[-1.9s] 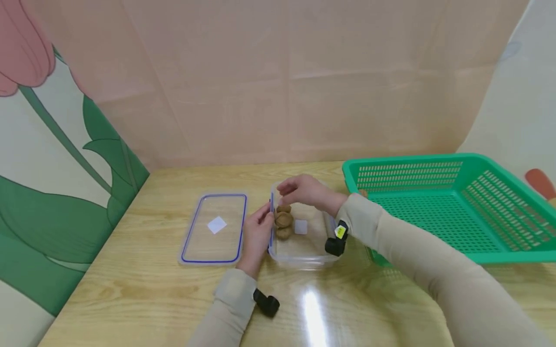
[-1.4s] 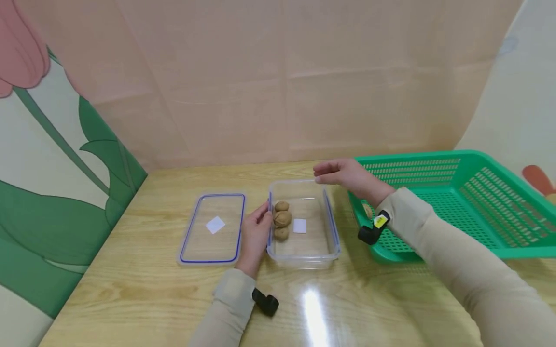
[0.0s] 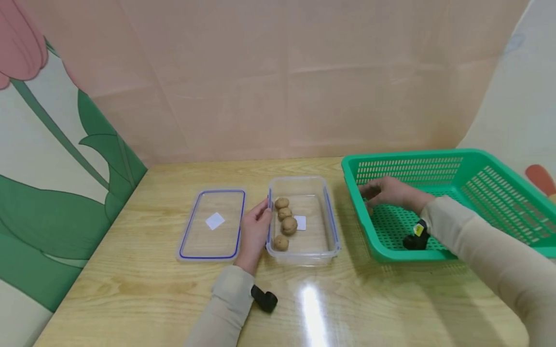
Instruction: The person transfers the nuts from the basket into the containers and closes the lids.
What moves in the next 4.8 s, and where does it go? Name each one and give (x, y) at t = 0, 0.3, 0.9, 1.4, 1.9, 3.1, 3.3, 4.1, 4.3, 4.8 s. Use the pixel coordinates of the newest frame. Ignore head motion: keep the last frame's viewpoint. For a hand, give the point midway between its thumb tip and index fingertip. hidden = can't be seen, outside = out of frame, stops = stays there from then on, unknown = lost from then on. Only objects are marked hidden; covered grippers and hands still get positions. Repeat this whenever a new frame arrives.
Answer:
walnut: (369, 209) (367, 207) (368, 204) (367, 196) (365, 183) (327, 170) (317, 175) (286, 204) (284, 208) (282, 222)
right hand: (370, 199) (370, 207) (371, 207) (373, 197) (373, 184) (335, 171) (325, 176) (294, 206) (293, 211) (293, 203)

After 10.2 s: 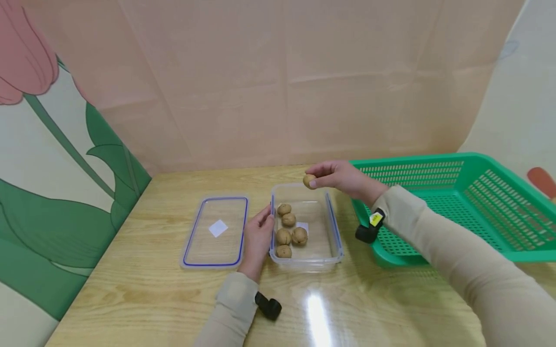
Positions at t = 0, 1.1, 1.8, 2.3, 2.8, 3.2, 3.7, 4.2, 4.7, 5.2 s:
clear plastic lid with blue seal: (216, 231) (216, 231) (216, 231) (216, 231) (216, 231) (216, 230) (216, 231) (211, 225) (258, 214) (309, 207)
walnut: (310, 180) (291, 219) (296, 226) stops
left hand: (282, 210) (282, 210) (281, 210) (234, 203) (195, 217) (189, 227) (194, 229) (190, 219) (232, 210) (281, 207)
right hand: (318, 178) (299, 218) (295, 208) (271, 196) (246, 218) (253, 226) (256, 228) (255, 222) (304, 212) (357, 205)

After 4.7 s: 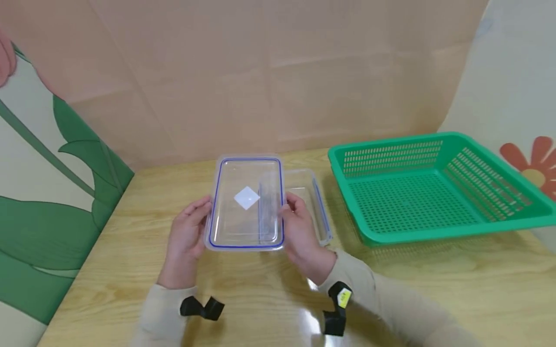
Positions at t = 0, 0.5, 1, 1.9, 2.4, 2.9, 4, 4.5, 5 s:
clear plastic lid with blue seal: (247, 202) (296, 193) (292, 177) (291, 179) (283, 193) (293, 208) stops
left hand: (220, 200) (269, 195) (262, 185) (249, 190) (251, 193) (265, 210) stops
right hand: (291, 199) (342, 189) (341, 182) (344, 183) (333, 194) (339, 208) (337, 207) (339, 203) (337, 201)

